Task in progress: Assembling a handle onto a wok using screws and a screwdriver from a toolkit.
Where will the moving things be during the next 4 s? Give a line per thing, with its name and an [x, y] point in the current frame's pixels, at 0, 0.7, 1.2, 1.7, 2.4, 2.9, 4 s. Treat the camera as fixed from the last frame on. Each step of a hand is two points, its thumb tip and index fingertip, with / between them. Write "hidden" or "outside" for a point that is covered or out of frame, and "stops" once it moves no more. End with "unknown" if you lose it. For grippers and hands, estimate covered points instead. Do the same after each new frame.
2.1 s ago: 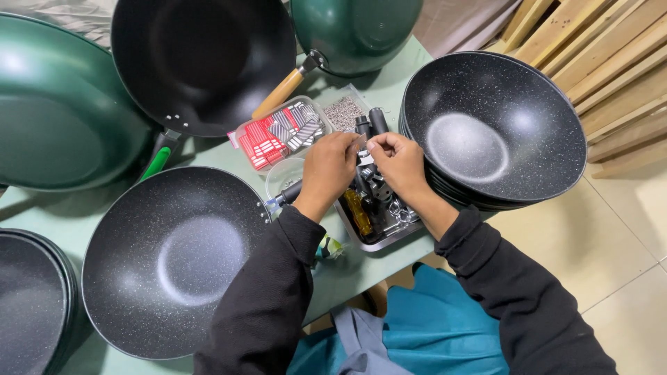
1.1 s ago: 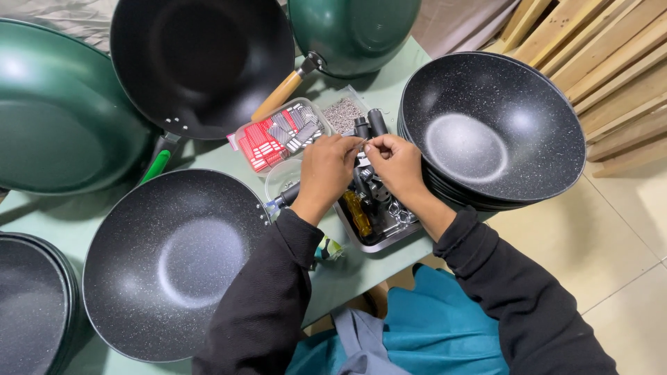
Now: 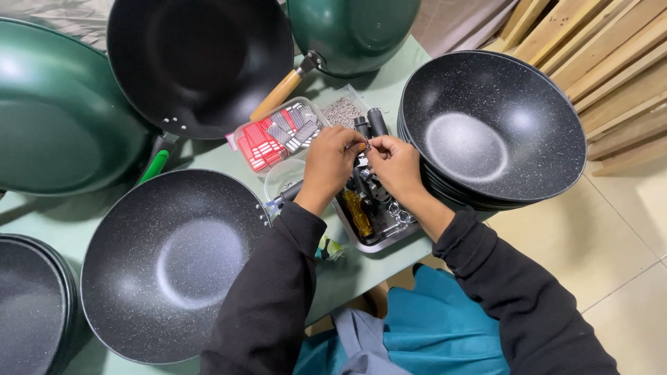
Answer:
left hand: [363, 144]/[364, 143] [366, 141]/[366, 143] [360, 138]/[364, 144] [356, 140]/[364, 143] [363, 143]/[365, 142] [366, 145]/[365, 143] [358, 145]/[351, 150]

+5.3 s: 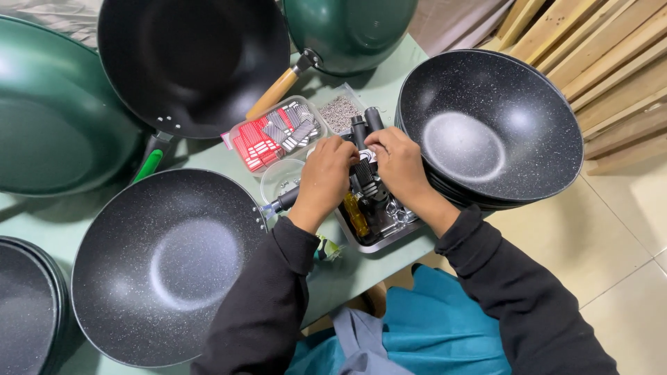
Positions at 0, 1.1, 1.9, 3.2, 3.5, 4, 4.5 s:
left hand: [357, 157]/[352, 161] [367, 149]/[364, 153] [370, 149]/[370, 150] [367, 145]/[371, 143] [368, 145]/[364, 132] [366, 145]/[370, 140] [366, 145]/[370, 142]
right hand: [372, 141]/[367, 142] [369, 138]/[364, 135] [381, 136]/[371, 135] [374, 151]/[375, 148] stops

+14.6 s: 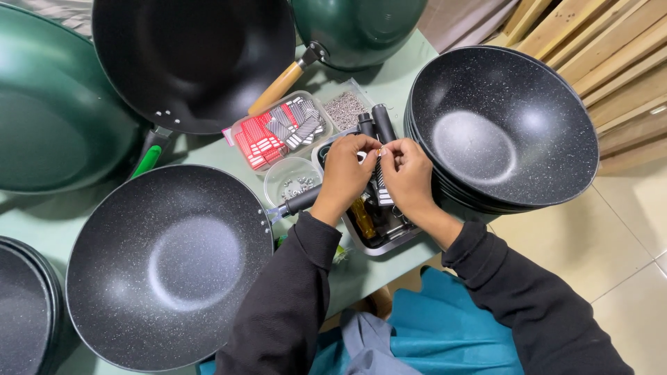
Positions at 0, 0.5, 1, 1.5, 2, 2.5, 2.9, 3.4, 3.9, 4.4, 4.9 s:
left hand: [377, 151]/[381, 147] [378, 154]/[379, 153] [379, 155]/[379, 154] [372, 158]/[372, 159] [368, 155]/[370, 156] [374, 159]/[375, 156] [378, 158]/[375, 156] [380, 159]/[375, 155] [379, 157]/[378, 152] [372, 155]/[376, 154] [370, 157]/[372, 158]

